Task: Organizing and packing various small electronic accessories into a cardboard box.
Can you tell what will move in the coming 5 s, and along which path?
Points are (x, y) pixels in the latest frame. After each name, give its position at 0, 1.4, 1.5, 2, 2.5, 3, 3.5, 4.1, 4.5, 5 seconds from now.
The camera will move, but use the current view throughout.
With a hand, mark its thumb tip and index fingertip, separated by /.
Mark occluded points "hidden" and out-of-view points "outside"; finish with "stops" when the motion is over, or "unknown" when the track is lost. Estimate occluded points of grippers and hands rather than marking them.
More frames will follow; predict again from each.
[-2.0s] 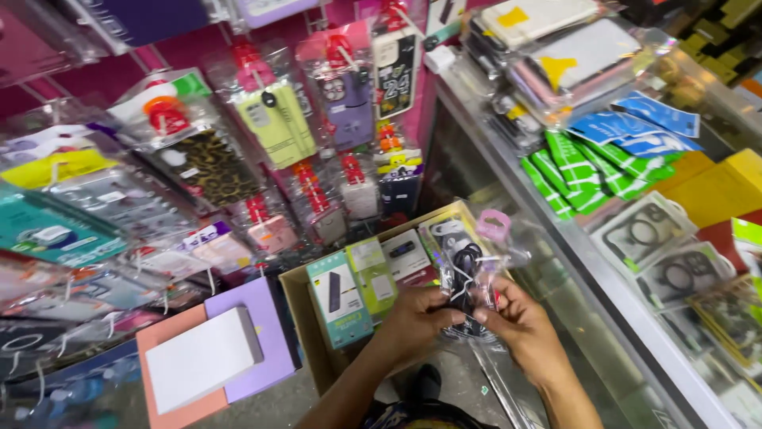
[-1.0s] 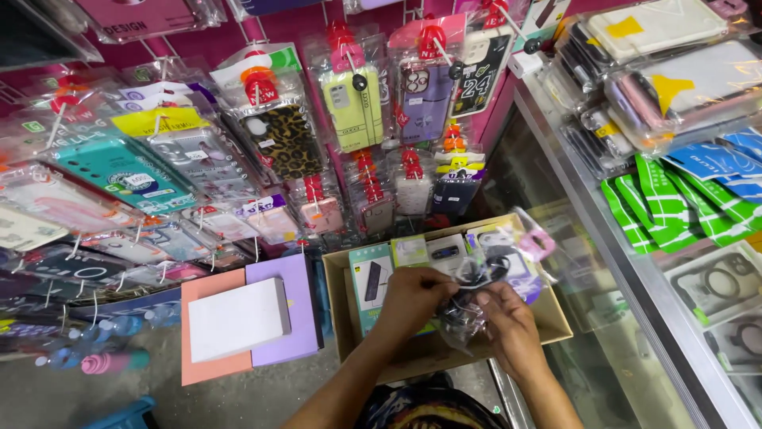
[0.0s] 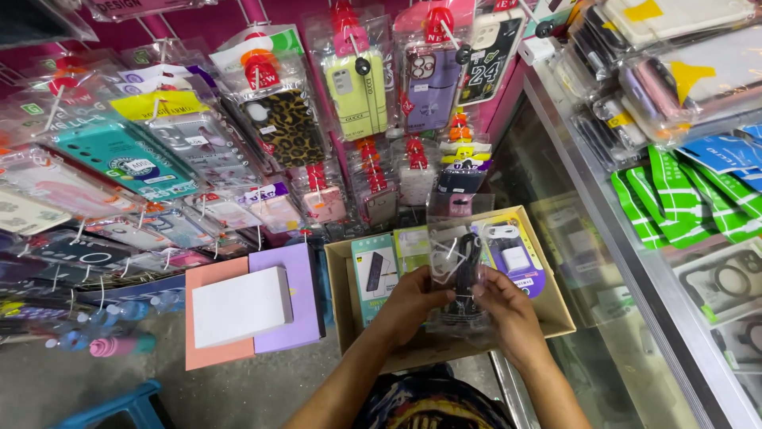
black cable in clear bag with pink tab: (458, 269) (462, 282) (463, 284) (455, 313) (418, 327) (365, 277) (352, 251) (340, 276) (336, 290) hidden
left hand: (451, 296)/(451, 278) (457, 333)/(458, 283) (457, 333)/(458, 286) (437, 364)/(453, 325) (380, 361)/(399, 335) (337, 283)/(337, 263) (339, 267)/(345, 251) (331, 258)/(329, 253) (329, 251)/(329, 249) (328, 260)/(322, 255)
right hand: (478, 291)/(473, 271) (484, 324)/(491, 292) (483, 329)/(493, 291) (471, 354)/(470, 325) (445, 309)/(436, 292) (381, 270)/(372, 267) (347, 263)/(348, 259) (334, 290)/(347, 262) (324, 318)/(344, 277) (389, 336)/(389, 317)

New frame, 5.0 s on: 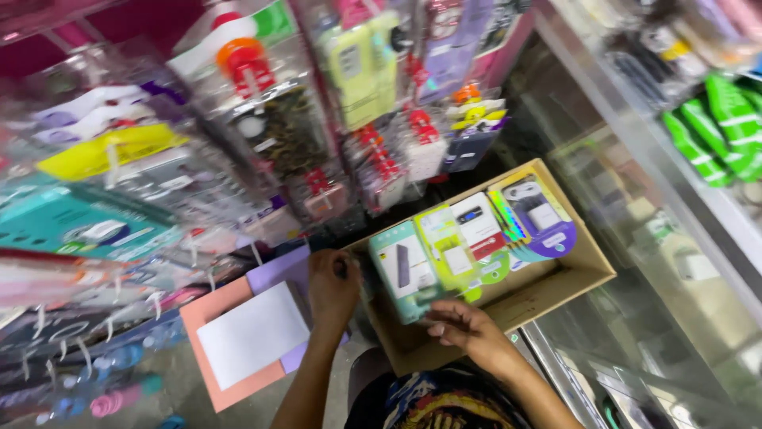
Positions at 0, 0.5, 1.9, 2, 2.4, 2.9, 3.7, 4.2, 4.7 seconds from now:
black cable in clear bag with pink tab: hidden outside outside outside outside (634, 295) (552, 279) (502, 308) (420, 281)
left hand: (353, 263)/(344, 259) (455, 251)/(454, 239) (653, 338)/(655, 331) (655, 339)/(656, 333) (712, 365)/(707, 359) (613, 311)/(616, 277) (558, 326)/(551, 290) (472, 284)/(470, 264) (374, 259)/(363, 244)
right hand: (438, 330)/(430, 308) (690, 344)/(692, 317) outside outside outside (675, 384)/(737, 354) (590, 331)/(579, 318) (553, 315)/(538, 313) (459, 291)/(457, 276)

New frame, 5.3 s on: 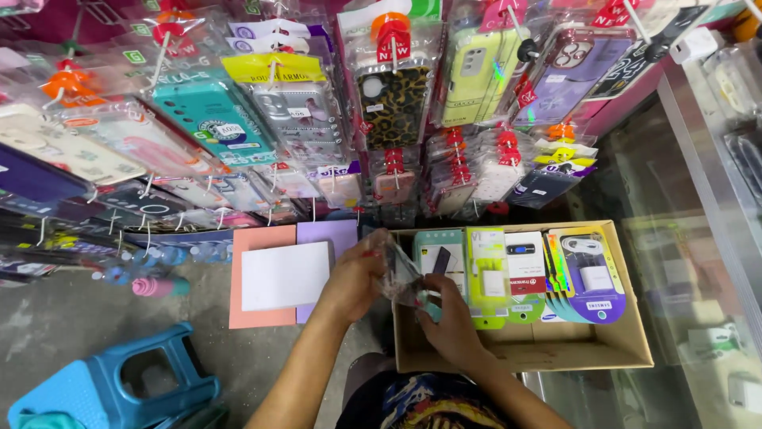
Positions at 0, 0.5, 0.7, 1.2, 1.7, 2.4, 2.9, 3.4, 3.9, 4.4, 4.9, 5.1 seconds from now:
black cable in clear bag with pink tab: (399, 274) (404, 257) (406, 262) (413, 256) (411, 255) (411, 257) (419, 270) (418, 262) (414, 265) (417, 258) (423, 292) (441, 319)
left hand: (383, 266)/(393, 232) (401, 239)/(405, 210) (409, 244)/(409, 214) (415, 251)/(413, 227) (388, 256)/(380, 235) (396, 259)/(394, 230) (397, 257)/(396, 228) (404, 263)/(404, 231) (409, 277)/(411, 259) (419, 269)/(402, 248) (382, 250)/(384, 257) (387, 244)/(387, 252)
right hand: (420, 309)/(428, 281) (403, 290)/(414, 255) (404, 284)/(414, 250) (411, 271)/(407, 258) (417, 266)/(412, 262) (419, 275)/(416, 258) (426, 284)/(421, 275) (419, 293)/(422, 266) (423, 282)/(421, 274) (427, 274)/(430, 271) (455, 310)/(447, 299) (477, 335)/(463, 319)

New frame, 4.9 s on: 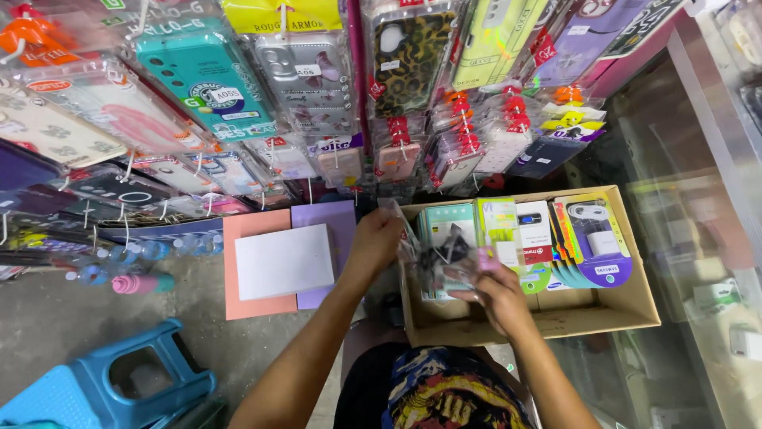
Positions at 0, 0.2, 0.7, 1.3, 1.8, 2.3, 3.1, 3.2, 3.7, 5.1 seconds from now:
black cable in clear bag with pink tab: (443, 262) (464, 287) (416, 266) (416, 265) hidden hidden hidden hidden hidden hidden
black power cord in clear bag: hidden hidden hidden hidden outside outside outside outside outside (454, 325)
left hand: (399, 221)/(401, 228) (405, 213)/(405, 223) (414, 214)/(410, 218) (404, 232)/(387, 220) (546, 257)/(545, 241) outside outside outside outside (439, 292)/(437, 277)
right hand: (476, 278)/(468, 267) (503, 301)/(488, 286) (421, 292)/(422, 285) (439, 314)/(439, 303) (620, 356)/(619, 340) outside outside outside outside (483, 289)/(476, 281)

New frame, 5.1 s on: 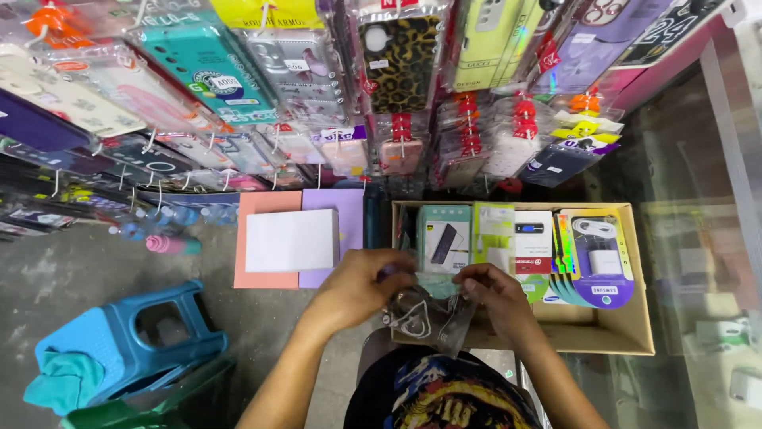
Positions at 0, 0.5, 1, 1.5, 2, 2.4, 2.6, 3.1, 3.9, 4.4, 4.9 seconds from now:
black power cord in clear bag: (426, 316) (418, 329) (410, 322) (409, 309) (404, 302) (402, 292) (402, 290) hidden hidden hidden hidden
left hand: (410, 280)/(412, 266) (392, 315)/(399, 290) (398, 312)/(405, 286) (405, 308)/(415, 285) (399, 303)/(400, 298) (400, 295)/(392, 293) (409, 297)/(386, 269) (555, 333)/(561, 295) outside outside outside
right hand: (468, 287)/(463, 278) (448, 321)/(444, 303) (426, 323)/(421, 303) (430, 332)/(434, 311) (431, 337)/(433, 313) (432, 339)/(433, 316) (450, 345)/(452, 320) (573, 410)/(586, 377) outside outside outside

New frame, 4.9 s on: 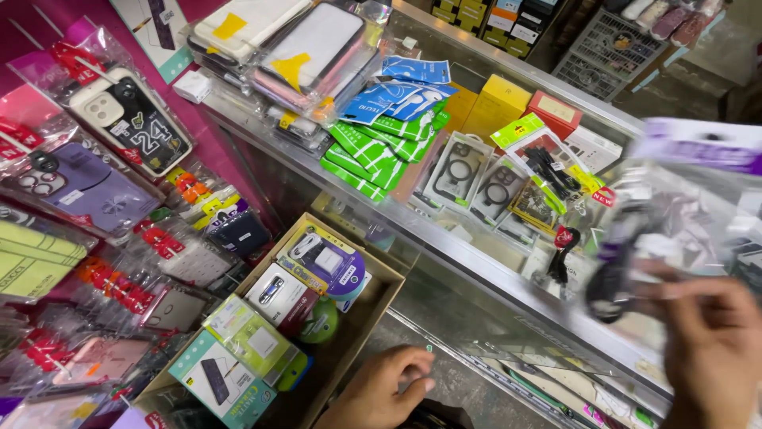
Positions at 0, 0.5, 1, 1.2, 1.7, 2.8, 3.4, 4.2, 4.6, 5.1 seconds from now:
black cable in purple-topped UKC bag: (655, 226) (316, 295) (271, 326) (247, 350) (213, 368) (244, 378) outside outside hidden hidden
left hand: (431, 384)/(429, 357) (341, 342)/(351, 301) (298, 372)/(297, 331) (271, 383)/(273, 347) (261, 414)/(234, 369) outside/(228, 412) outside outside (351, 387)/(346, 358) (449, 365)/(450, 336)
right hand: (668, 287)/(667, 294) (360, 378)/(356, 352) (322, 380)/(313, 331) (310, 383)/(300, 358) (278, 391)/(266, 357) (251, 365)/(242, 360) (270, 419)/(266, 411) outside/(277, 422) (400, 360)/(395, 326) (548, 220)/(563, 200)

